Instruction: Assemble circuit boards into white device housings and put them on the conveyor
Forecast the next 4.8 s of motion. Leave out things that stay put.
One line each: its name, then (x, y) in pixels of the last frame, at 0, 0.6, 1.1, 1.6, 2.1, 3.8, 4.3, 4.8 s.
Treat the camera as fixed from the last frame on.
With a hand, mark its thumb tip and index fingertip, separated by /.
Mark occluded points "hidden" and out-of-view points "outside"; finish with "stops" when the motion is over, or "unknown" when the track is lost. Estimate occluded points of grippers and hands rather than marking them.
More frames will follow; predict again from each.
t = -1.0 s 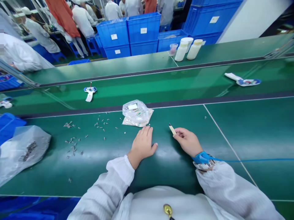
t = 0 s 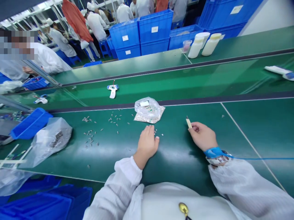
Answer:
white housing with circuit board: (113, 90) (113, 90) (113, 90) (113, 90) (113, 90) (139, 121) (120, 142) (119, 141)
tiny white scraps: (157, 132) (155, 139) (153, 145) (139, 193) hidden hidden hidden hidden
left hand: (157, 137)/(154, 126) (150, 194)/(153, 193) (138, 165)/(144, 163) (135, 167)/(138, 162) (125, 154)/(126, 168) (145, 127)/(150, 120) (115, 133)/(120, 127) (120, 133)/(122, 127)
right hand: (190, 127)/(189, 126) (153, 130)/(148, 130) (142, 133)/(141, 138) (128, 180)/(130, 189) (164, 131)/(164, 136) (152, 134)/(149, 129) (124, 111)/(124, 109) unknown

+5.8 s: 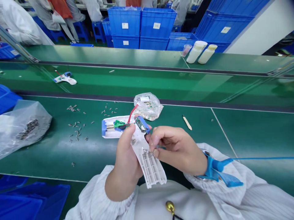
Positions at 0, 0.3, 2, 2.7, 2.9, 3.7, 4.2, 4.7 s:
left hand: (134, 124)/(147, 128) (134, 123)/(147, 126) (136, 120)/(146, 124) (139, 120)/(151, 122) (140, 120)/(151, 121) (139, 119)/(149, 121) (132, 119)/(147, 124) (134, 120)/(152, 126)
right hand: (151, 150)/(155, 151) (152, 153)/(149, 139) (156, 146)/(158, 152) (157, 144)/(159, 152) (157, 145)/(160, 154) (154, 144)/(156, 150) (158, 143)/(151, 142) (161, 149)/(149, 148)

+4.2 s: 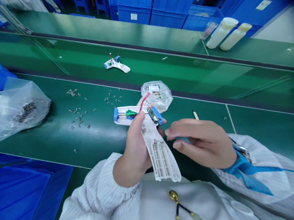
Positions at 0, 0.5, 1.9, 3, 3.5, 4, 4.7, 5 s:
white housing with circuit board: (150, 133) (159, 129) hidden hidden hidden hidden hidden hidden
left hand: (141, 110)/(160, 117) (143, 111)/(166, 120) unknown
right hand: (172, 141)/(165, 139) (172, 146)/(161, 145) (256, 86)/(208, 76) (163, 122)/(164, 130) (174, 105)/(167, 99) (183, 107)/(178, 110) (189, 128)/(189, 143) (188, 131)/(194, 147)

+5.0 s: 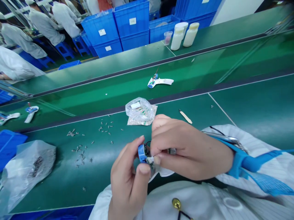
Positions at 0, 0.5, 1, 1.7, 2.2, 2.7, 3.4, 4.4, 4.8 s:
white housing with circuit board: hidden hidden (147, 144) (155, 99) (183, 52) stops
white housing with circuit board: (159, 81) (159, 81) (159, 81) (159, 81) (171, 75) (180, 71) hidden (136, 139) (143, 132)
left hand: (147, 162)/(145, 138) (158, 164)/(142, 134) (144, 151)/(138, 134) (151, 141)/(138, 121) unknown
right hand: (152, 152)/(163, 164) (154, 149)/(157, 163) (155, 147)/(149, 160) (158, 91)/(153, 94) unknown

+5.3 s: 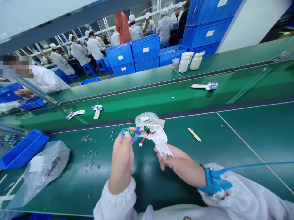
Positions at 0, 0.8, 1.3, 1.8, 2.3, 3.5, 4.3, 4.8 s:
white housing with circuit board: (154, 134) (153, 168) (153, 163) (153, 167) (163, 150) (166, 149) (172, 119) (192, 90)
white housing with circuit board: (97, 111) (97, 111) (97, 111) (97, 111) (97, 111) (97, 111) (97, 111) (141, 98)
left hand: (128, 131)/(132, 129) (161, 164)/(154, 154) (150, 148)/(149, 149) (152, 144)/(152, 146) (149, 147)/(135, 131) (154, 154)/(150, 134) (165, 157)/(153, 133) (166, 169)/(166, 153)
right hand: (161, 157)/(156, 154) (150, 154)/(152, 160) (158, 136)/(152, 137) (159, 162)/(160, 172) (155, 142)/(158, 152) (158, 143)/(170, 155) (173, 103)/(171, 109) (142, 104)/(144, 102)

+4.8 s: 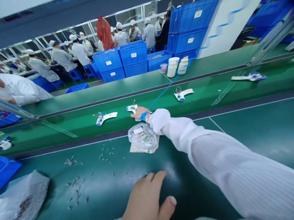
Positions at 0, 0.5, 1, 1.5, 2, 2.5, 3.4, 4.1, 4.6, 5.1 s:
white housing with circuit board: (133, 109) (133, 122) (121, 219) (121, 215) (121, 210) (131, 199) hidden (141, 189) stops
small metal spring contact: hidden hidden hidden hidden hidden (139, 217) (143, 212) (145, 211) (148, 212) (148, 207)
left hand: (168, 197)/(166, 172) (143, 172)/(136, 153) (90, 210)/(106, 191) unknown
right hand: (134, 114)/(136, 112) (142, 136)/(140, 132) (134, 181)/(134, 183) (127, 161)/(128, 155) (134, 159)/(132, 164) (142, 208)/outside (145, 207)/(143, 210) (145, 213)/(145, 203) (148, 209)/(151, 208) (153, 202)/(143, 202)

